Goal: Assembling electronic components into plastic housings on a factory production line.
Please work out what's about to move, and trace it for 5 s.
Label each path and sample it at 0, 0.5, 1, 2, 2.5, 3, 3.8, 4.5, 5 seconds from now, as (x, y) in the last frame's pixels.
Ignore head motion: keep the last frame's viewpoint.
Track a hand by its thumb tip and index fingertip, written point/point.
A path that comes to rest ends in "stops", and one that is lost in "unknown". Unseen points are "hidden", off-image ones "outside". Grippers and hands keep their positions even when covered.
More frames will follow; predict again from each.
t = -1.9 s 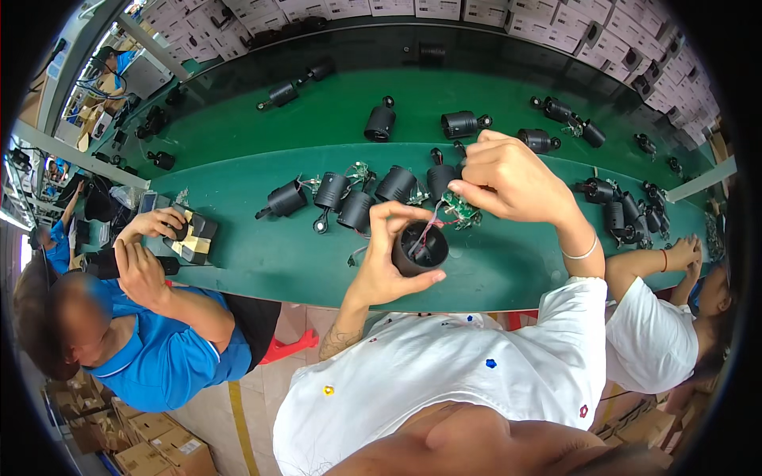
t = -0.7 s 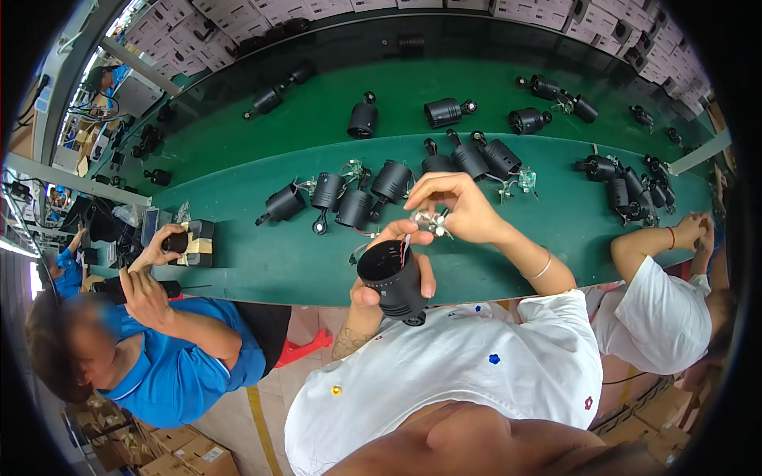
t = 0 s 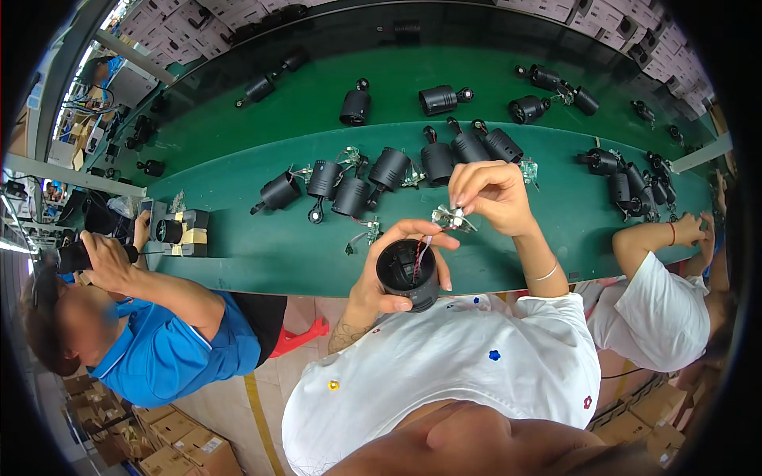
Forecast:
black cylindrical plastic housing: (407, 271) (430, 266) (435, 256) (434, 238) (436, 241) (430, 239) (424, 250) (424, 241) (425, 243)
green circuit board with wires: (452, 218) (464, 218) (452, 195) (436, 223) (438, 233) (429, 237) (420, 247) (420, 237) (424, 238)
left hand: (408, 309)/(423, 216) (447, 293)/(437, 219) (460, 286)/(446, 224) (466, 253)/(445, 200) (459, 247)/(436, 187) (453, 241)/(423, 176) (441, 261)/(422, 183) (441, 256)/(372, 176) (448, 260)/(368, 175)
right hand: (457, 216)/(457, 206) (459, 200)/(475, 201) (450, 204)/(451, 186) (445, 233)/(444, 229) (449, 241)/(446, 240) (445, 241)/(442, 244) (439, 247)/(431, 250) (425, 251)/(411, 223) (424, 249)/(412, 224)

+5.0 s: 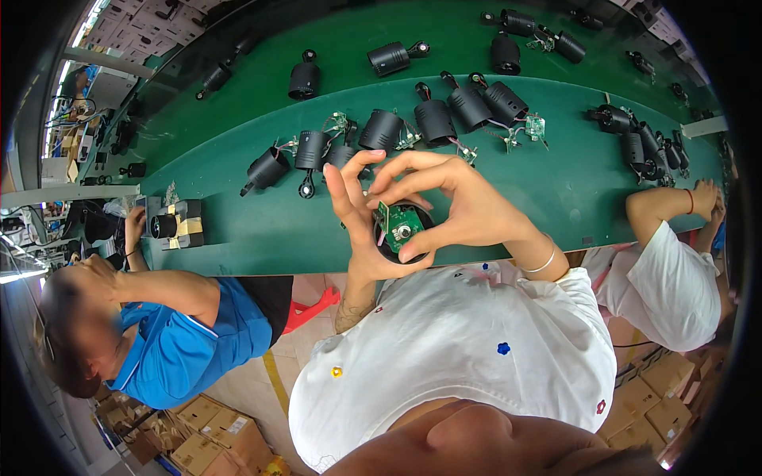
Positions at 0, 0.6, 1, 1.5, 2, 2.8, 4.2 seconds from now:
black cylindrical plastic housing: (404, 232) (420, 217) (420, 216) (407, 234) (414, 231) (409, 224) (561, 65)
green circuit board with wires: (401, 226) (407, 215) (415, 218) (405, 231) (416, 231) (411, 219) hidden
left hand: (435, 243)/(324, 164) (439, 222)/(382, 157) (441, 236)/(390, 162) (441, 226)/(387, 194) (436, 219)/(400, 204) (425, 210)/(397, 206) unknown
right hand: (403, 238)/(385, 212) (410, 220)/(414, 201) (428, 230)/(425, 215) (412, 240)/(414, 235) (407, 240)/(412, 237) (397, 240)/(410, 179) (560, 73)/(575, 53)

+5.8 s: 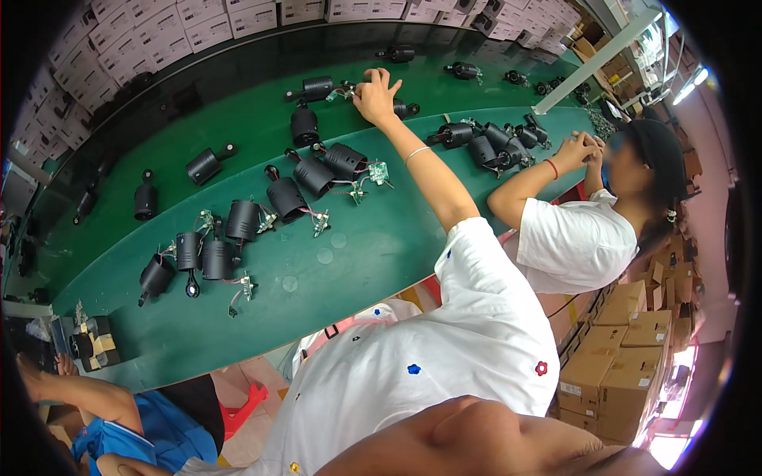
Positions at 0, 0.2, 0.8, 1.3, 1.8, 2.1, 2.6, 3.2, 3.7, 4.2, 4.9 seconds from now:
black cylindrical plastic housing: (317, 88) (317, 88) (327, 130) (304, 280) (317, 305) (294, 304) (293, 299) (319, 315) (334, 301) (356, 309) (322, 255)
green circuit board with wires: (345, 90) (344, 81) (326, 111) (259, 246) (291, 250) (263, 245) (277, 237) (300, 263) (331, 242) (344, 267) (355, 263)
right hand: (359, 95)/(364, 93) (353, 79)/(356, 78) (373, 100)/(371, 93) (319, 215)/(327, 210) (304, 235)/(319, 230) (286, 249)/(284, 249) (304, 222)/(312, 226) (299, 266)/(292, 272) (344, 250)/(335, 243) (356, 270)/(356, 263) (354, 231)/(356, 227)

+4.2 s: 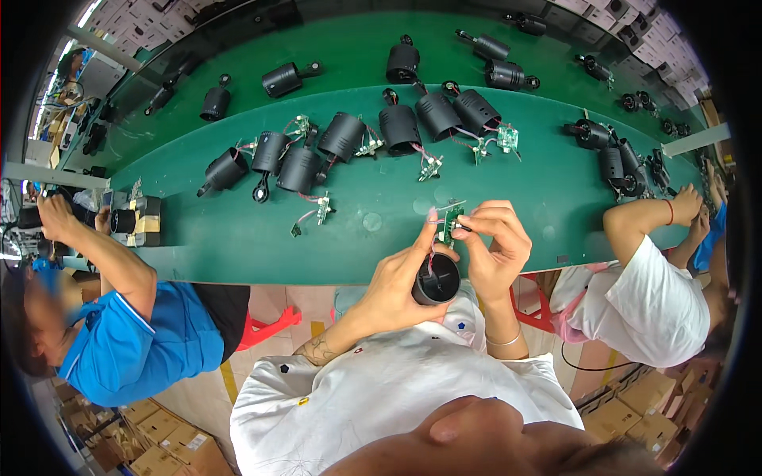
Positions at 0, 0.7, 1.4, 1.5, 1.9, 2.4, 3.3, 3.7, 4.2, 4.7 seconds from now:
black cylindrical plastic housing: (436, 278) (419, 201) (439, 201) (440, 202) (428, 215) (421, 258) (428, 260) (418, 252) (412, 257) (404, 251)
green circuit board with wires: (451, 224) (462, 184) (468, 182) (467, 182) (472, 193) (461, 239) (439, 248) (429, 249) (411, 247) (399, 247)
left hand: (447, 299)/(440, 215) (440, 212)/(404, 166) (440, 210)/(432, 175) (441, 212)/(432, 177) (444, 224)/(417, 181) (446, 279)/(428, 229) (445, 300)/(439, 235) (440, 272)/(436, 225) (428, 252)/(422, 223) (423, 252)/(414, 221)
right hand: (454, 234)/(459, 226) (463, 190)/(466, 187) (474, 186)/(476, 184) (472, 188)/(475, 186) (476, 198)/(481, 196) (451, 250)/(462, 243) (439, 260)/(444, 253) (431, 262)/(433, 255) (407, 258)/(410, 255) (406, 255)/(407, 250)

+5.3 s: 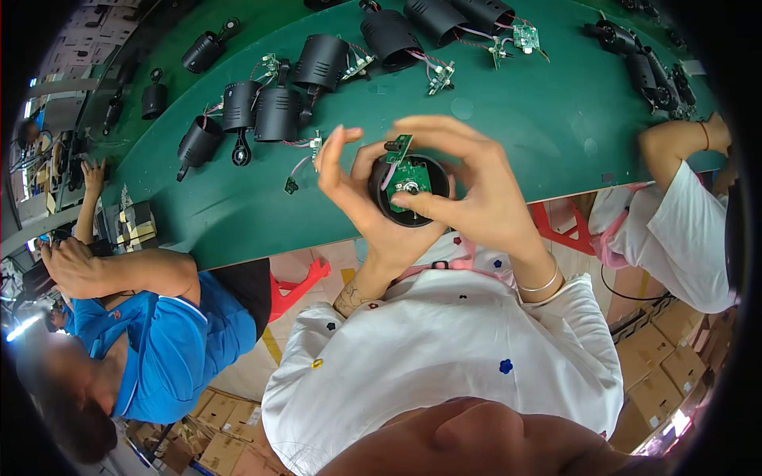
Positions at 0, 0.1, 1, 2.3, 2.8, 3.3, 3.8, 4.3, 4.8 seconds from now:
black cylindrical plastic housing: (410, 188) (410, 190) (416, 183) (415, 197) (417, 202) (405, 206) (409, 197) (417, 190) outside
green circuit board with wires: (408, 183) (409, 184) (420, 185) (416, 194) (422, 204) (404, 200) (410, 195) (415, 187) outside
left hand: (444, 182)/(344, 129) (445, 182)/(335, 129) (462, 186)/(373, 127) (429, 182)/(390, 171) (426, 192)/(392, 182) (416, 196)/(373, 192) (427, 186)/(389, 184) (445, 179)/(394, 166) (421, 126)/(380, 98)
right hand: (412, 191)/(405, 146) (406, 206)/(393, 155) (419, 181)/(415, 146) (408, 208)/(410, 197) (408, 219)/(412, 211) (401, 223)/(407, 219) (398, 219)/(405, 142) (418, 217)/(411, 126) outside

